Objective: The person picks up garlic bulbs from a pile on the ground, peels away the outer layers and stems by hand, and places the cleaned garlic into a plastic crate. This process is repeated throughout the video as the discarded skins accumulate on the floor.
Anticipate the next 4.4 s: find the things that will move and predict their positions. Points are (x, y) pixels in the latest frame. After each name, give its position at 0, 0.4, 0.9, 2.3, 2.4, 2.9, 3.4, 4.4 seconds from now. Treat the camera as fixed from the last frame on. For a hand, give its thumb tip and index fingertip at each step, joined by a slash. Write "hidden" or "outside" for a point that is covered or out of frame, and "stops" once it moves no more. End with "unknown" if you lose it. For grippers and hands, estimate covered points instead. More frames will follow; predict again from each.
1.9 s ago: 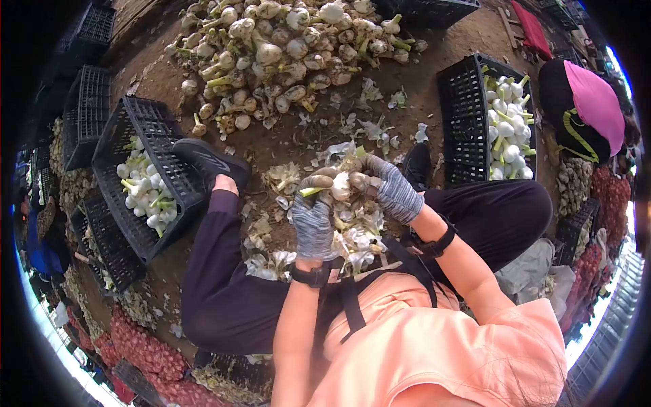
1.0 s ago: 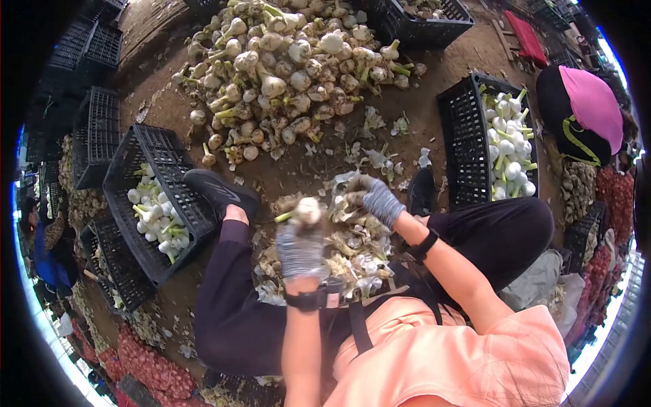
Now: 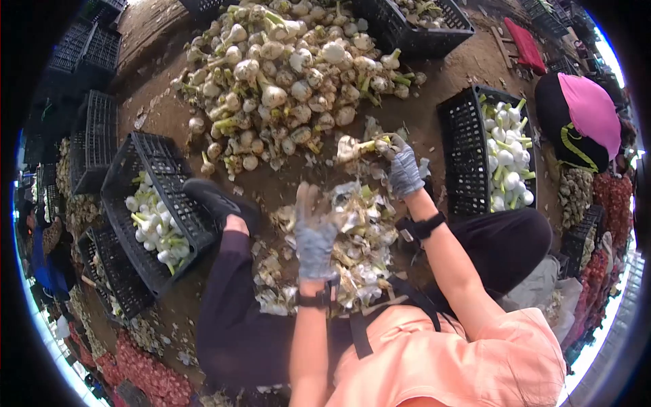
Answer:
garlic bulb with green stem: (349, 150) (380, 234) (390, 250) (389, 248) (387, 248) (398, 264) (341, 227) (369, 238)
left hand: (335, 215)/(307, 190) (397, 256)/(368, 213) (404, 275)/(389, 235) (399, 248)/(389, 233) (409, 256)/(388, 239) (385, 265)/(384, 248) (320, 233)/(329, 226) (348, 235)/(348, 233)
right hand: (377, 143)/(376, 139) (400, 223)/(389, 210) (417, 243)/(407, 228) (409, 235)/(401, 231) (407, 242)/(400, 235) (405, 220)/(400, 208) (415, 258)/(403, 229) (386, 229)/(384, 226)

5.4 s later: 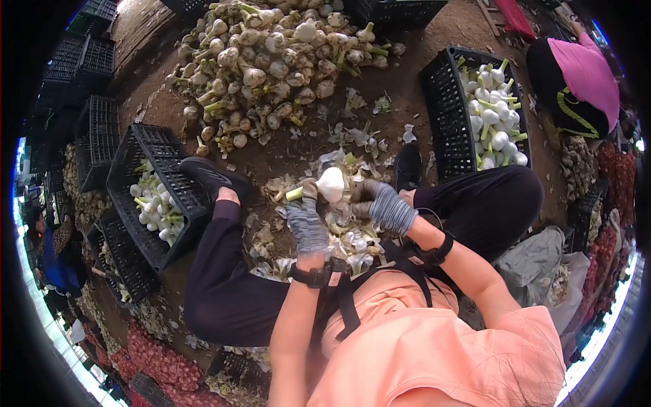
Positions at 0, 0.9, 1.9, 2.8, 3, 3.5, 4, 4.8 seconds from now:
garlic bulb with green stem: (330, 184) (483, 118) hidden hidden hidden hidden hidden hidden
garlic bulb with yellow-green stem: (284, 109) (284, 109) (350, 164) (345, 186) (350, 191) (348, 182) (334, 182) (327, 186)
left hand: (308, 184)/(311, 184) (297, 127)/(278, 114) (372, 184)/(342, 142) (350, 183)/(327, 161) (329, 174)/(345, 169) (362, 197)/(333, 168) (319, 189)/(320, 169) (306, 186)/(317, 171)
right hand: (354, 204)/(354, 195) (491, 122)/(477, 109) (371, 150)/(367, 147) (367, 178)/(365, 161) (374, 173)/(366, 170) (382, 160)/(371, 151) (367, 176)/(364, 159) (369, 198)/(366, 192)

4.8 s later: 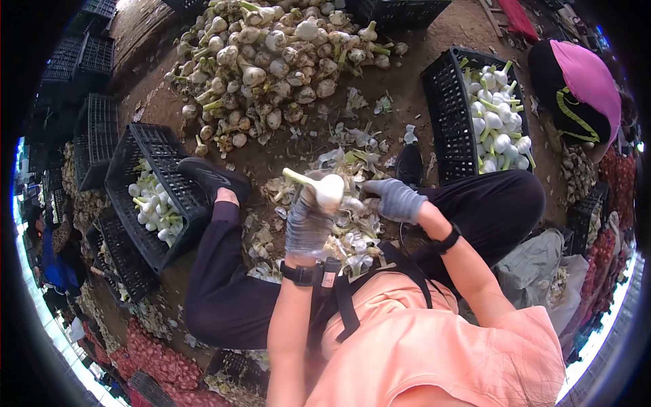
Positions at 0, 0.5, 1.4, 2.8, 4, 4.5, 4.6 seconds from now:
garlic bulb with yellow-green stem: (328, 189) (316, 182) (338, 191) (338, 189) (493, 111) hidden hidden
large garlic bulb with thick stem: (253, 76) (253, 76) (253, 76) (253, 76) (253, 76) (320, 101) (340, 130)
left hand: (306, 190)/(318, 174) (300, 183)/(300, 181) (325, 187)/(318, 180) (316, 177)/(323, 178) (274, 70)/(237, 78) (339, 116)/(310, 89) (362, 149)/(329, 115)
right hand: (370, 202)/(367, 195) (364, 178)/(361, 162) (353, 181)/(351, 178) (349, 177)/(351, 167) (505, 129)/(489, 110) (366, 103)/(365, 96) (356, 110)/(351, 106)

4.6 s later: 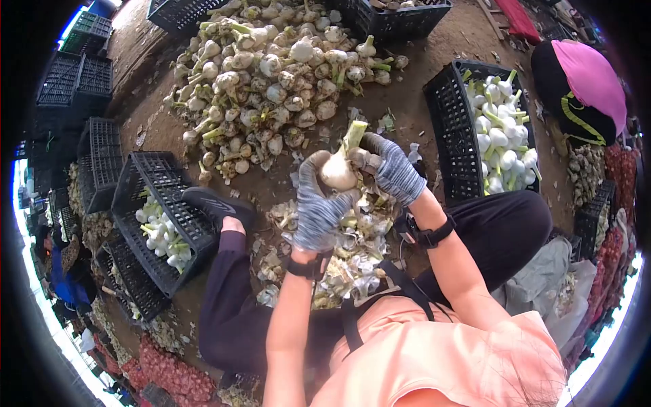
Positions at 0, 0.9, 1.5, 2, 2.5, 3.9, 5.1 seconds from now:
large garlic bulb with thick stem: (339, 171) (335, 224) (339, 219) (343, 232) (325, 218) (476, 147) hidden
dirty garlic bulb with green stem: (294, 137) (294, 137) (294, 137) (294, 137) (294, 137) (294, 137) (357, 197)
left hand: (361, 193)/(326, 156) (348, 256)/(325, 203) (281, 213)/(305, 202) (331, 234)/(331, 215) (295, 219)/(303, 211) (330, 163)/(308, 152) (370, 232)/(351, 200)
right hand: (354, 150)/(350, 142) (357, 209)/(351, 196) (360, 234)/(355, 223) (382, 196)/(367, 192) (398, 208)/(372, 210) (482, 150)/(469, 138) (378, 195)/(373, 193)

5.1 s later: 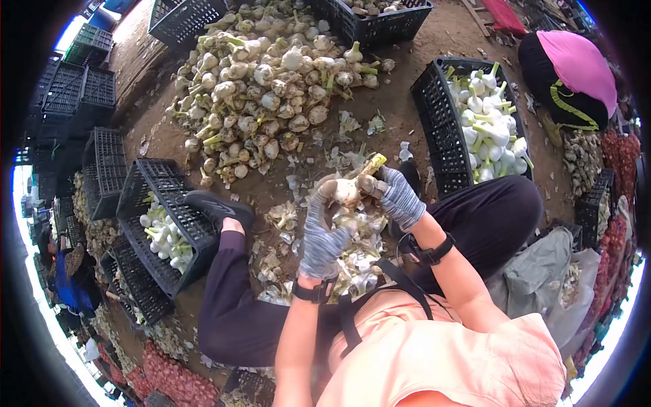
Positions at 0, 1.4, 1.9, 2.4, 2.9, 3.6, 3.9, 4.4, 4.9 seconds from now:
dirty garlic bulb with green stem: (347, 191) (341, 208) (338, 208) (330, 218) (314, 204) (452, 113) hidden hidden hidden
garlic bulb with brownish stem: (298, 123) (298, 123) (298, 123) (298, 123) (298, 123) (298, 123) (298, 123) (299, 122) (339, 167)
left hand: (353, 215)/(334, 186) (341, 212)/(327, 190) (340, 212)/(325, 197) (314, 219)/(322, 204) (302, 214)/(310, 204) (327, 175)/(322, 171) (307, 145)/(285, 138) (310, 126)/(287, 124) (354, 182)/(324, 160)
right hand: (360, 182)/(357, 183) (361, 210)/(362, 194) (361, 213)/(355, 197) (364, 192)/(342, 201) (327, 214)/(330, 199) (470, 127)/(447, 117) (396, 134)/(393, 130) (366, 152)/(363, 154) (345, 157)/(347, 154)

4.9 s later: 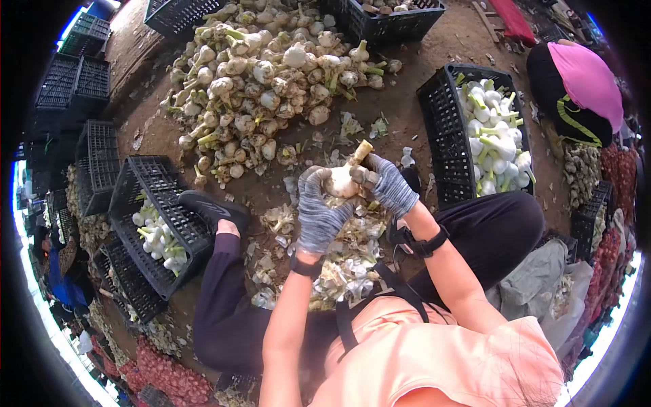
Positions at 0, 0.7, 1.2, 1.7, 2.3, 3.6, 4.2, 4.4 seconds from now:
garlic bulb with brownish stem: (343, 181) (344, 228) (335, 229) (325, 233) (331, 243) (293, 215) (274, 223) (282, 218)
left hand: (358, 198)/(328, 174) (354, 254)/(331, 210) (345, 255)/(318, 207) (324, 245)/(317, 210) (313, 231)/(317, 213) (268, 216)/(273, 211) (261, 221)/(267, 208) (270, 218)/(277, 206)
right hand: (350, 171)/(351, 165) (366, 211)/(359, 203) (352, 224)/(352, 209) (354, 227)/(350, 214) (360, 246)/(352, 230) (348, 233)/(361, 205) (341, 244)/(339, 227) (332, 218)/(331, 198)

